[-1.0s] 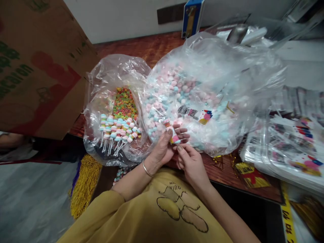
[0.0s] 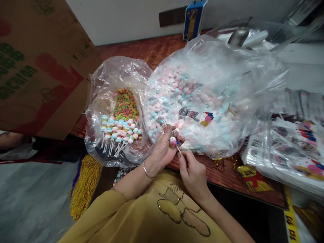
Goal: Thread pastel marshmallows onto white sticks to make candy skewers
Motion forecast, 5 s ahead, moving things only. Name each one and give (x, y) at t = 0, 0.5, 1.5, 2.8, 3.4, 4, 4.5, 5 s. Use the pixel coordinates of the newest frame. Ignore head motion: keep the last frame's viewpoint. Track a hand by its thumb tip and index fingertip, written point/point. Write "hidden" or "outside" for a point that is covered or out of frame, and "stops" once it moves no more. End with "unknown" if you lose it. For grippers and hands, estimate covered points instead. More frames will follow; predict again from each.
pastel marshmallow skewer: (173, 141) (175, 130) (178, 130) (175, 138) (194, 144) (202, 155) (200, 152) (200, 145)
clear printed candy wrapper: (168, 132) (173, 126) (177, 128) (175, 137) (195, 143) (206, 156) (203, 151) (202, 143)
gold twist tie: hidden hidden hidden hidden (214, 169) (189, 156) (188, 151) (189, 152)
left hand: (174, 123)/(176, 128) (186, 136)/(188, 135) (188, 141)/(187, 143) (178, 147)/(175, 149) (189, 154)/(185, 158) (188, 157)/(187, 165) (193, 153)/(186, 162) (191, 148)/(186, 156)
right hand: (180, 155)/(178, 154) (184, 150)/(179, 152) (187, 148)/(185, 146) (206, 172)/(206, 174) (219, 167)/(221, 167) (193, 168)/(186, 170) (193, 164)/(189, 164) (193, 159)/(194, 158)

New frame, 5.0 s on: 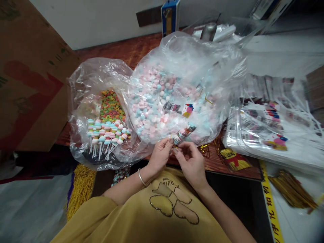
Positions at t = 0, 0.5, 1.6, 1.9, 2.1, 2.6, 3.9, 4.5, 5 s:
pastel marshmallow skewer: (182, 136) (180, 133) (174, 136) (177, 134) (178, 136) (181, 129) (162, 165) (62, 186) hidden
clear printed candy wrapper: (184, 134) (181, 131) (174, 135) (178, 132) (179, 135) (182, 127) (161, 167) (62, 184) hidden
gold twist tie: (173, 144) (174, 145) (172, 151) (173, 147) (174, 149) (175, 143) hidden hidden hidden
left hand: (174, 139)/(172, 148) (173, 138)/(171, 146) (174, 141)/(168, 153) (176, 142)/(171, 150) (174, 144)/(169, 152) (177, 142)/(175, 148) (165, 154)/(173, 161) (41, 178)/(49, 168) unknown
right hand: (177, 149)/(179, 149) (178, 147)/(178, 148) (179, 148)/(175, 149) (180, 145)/(179, 148) (180, 148)/(180, 150) (180, 145)/(181, 150) (170, 147)/(170, 151) (87, 190)/(85, 192) (140, 142)/(141, 142)

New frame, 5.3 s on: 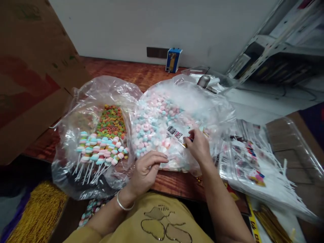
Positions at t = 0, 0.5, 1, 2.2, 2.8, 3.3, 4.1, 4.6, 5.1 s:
clear printed candy wrapper: (179, 136) (183, 135) (181, 136) (178, 158) (178, 159) (162, 161) (40, 208) (89, 166) (123, 153)
pastel marshmallow skewer: hidden hidden hidden hidden hidden hidden hidden (123, 149) (147, 163)
left hand: (158, 161)/(168, 164) (186, 160)/(187, 156) (190, 157)/(188, 156) (183, 156)/(177, 158) (182, 157)/(175, 157) (158, 152)/(158, 156) outside/(28, 208) (71, 161)/(77, 169) (116, 145)/(116, 154)
right hand: (187, 137)/(188, 134) (198, 134)/(195, 136) (189, 134)/(188, 134) (189, 162)/(194, 176) (185, 167)/(183, 166) (176, 178)/(179, 176) (90, 172)/(91, 175) (132, 166)/(131, 163) (166, 180)/(159, 176)

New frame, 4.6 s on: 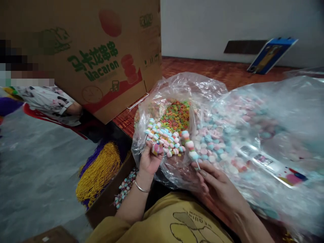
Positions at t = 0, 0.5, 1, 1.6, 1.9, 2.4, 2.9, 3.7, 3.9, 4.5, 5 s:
clear printed candy wrapper: (156, 148) (191, 151) (204, 161) (214, 158) (217, 162) (227, 164) (233, 166) (248, 165) (251, 165) (257, 160) (243, 162)
pastel marshmallow skewer: (190, 147) (218, 177) (233, 185) (226, 180) (230, 181) (238, 183) (244, 186) (256, 192) (255, 190) (262, 188) (262, 189)
left hand: (149, 139)/(150, 147) (190, 141)/(184, 149) (209, 151)/(198, 153) (222, 150)/(221, 152) (226, 150)/(224, 152) (235, 154)/(237, 158) (246, 160)/(247, 167) (257, 162)/(261, 173) (264, 166)/(261, 174) (273, 174)/(262, 168) (249, 161)/(248, 166)
right hand: (201, 171)/(194, 165) (251, 214)/(231, 200) (277, 235)/(262, 218) (250, 211)/(235, 211) (253, 218)/(243, 209) (253, 216)/(238, 214) (254, 208)/(238, 211) (260, 215)/(240, 216) (258, 216)/(239, 209) (264, 212)/(245, 212) (278, 222)/(268, 218)

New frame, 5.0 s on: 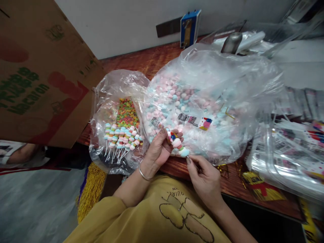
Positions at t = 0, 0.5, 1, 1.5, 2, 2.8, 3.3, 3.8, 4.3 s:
clear printed candy wrapper: (164, 130) (165, 131) (166, 132) (164, 131) (168, 131) (169, 133) (171, 133) (173, 137) (175, 134)
pastel marshmallow skewer: (178, 144) (179, 146) (177, 147) (175, 146) (178, 145) (180, 146) (176, 151) (176, 153) (179, 153)
left hand: (166, 128)/(169, 131) (171, 132)/(173, 134) (178, 133)/(178, 138) (167, 121)/(171, 120) (169, 121)/(176, 127) (174, 123)/(176, 130) (176, 126)/(177, 133) (178, 128)/(180, 136) (181, 139)/(184, 140)
right hand: (189, 161)/(185, 161) (191, 159)/(186, 164) (186, 159)/(181, 166) (185, 160)/(181, 164) (187, 156)/(182, 164) (186, 160)/(185, 159) (188, 162)/(186, 160) (181, 165)/(175, 155) (181, 168)/(181, 150)

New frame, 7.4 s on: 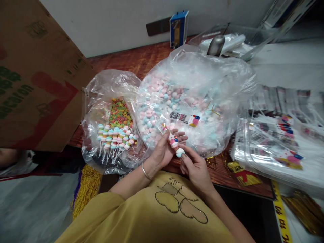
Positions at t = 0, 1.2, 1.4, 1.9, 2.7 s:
pastel marshmallow skewer: (175, 144) (171, 141) (171, 143) (174, 137) (174, 136)
left hand: (170, 129)/(179, 133) (164, 124)/(170, 128) (167, 126)/(174, 131) (170, 126)/(172, 125) (173, 128)/(177, 124)
right hand: (182, 154)/(177, 145) (179, 159)/(177, 154) (180, 156)/(175, 160) (183, 155)/(177, 160) (183, 152)/(178, 156)

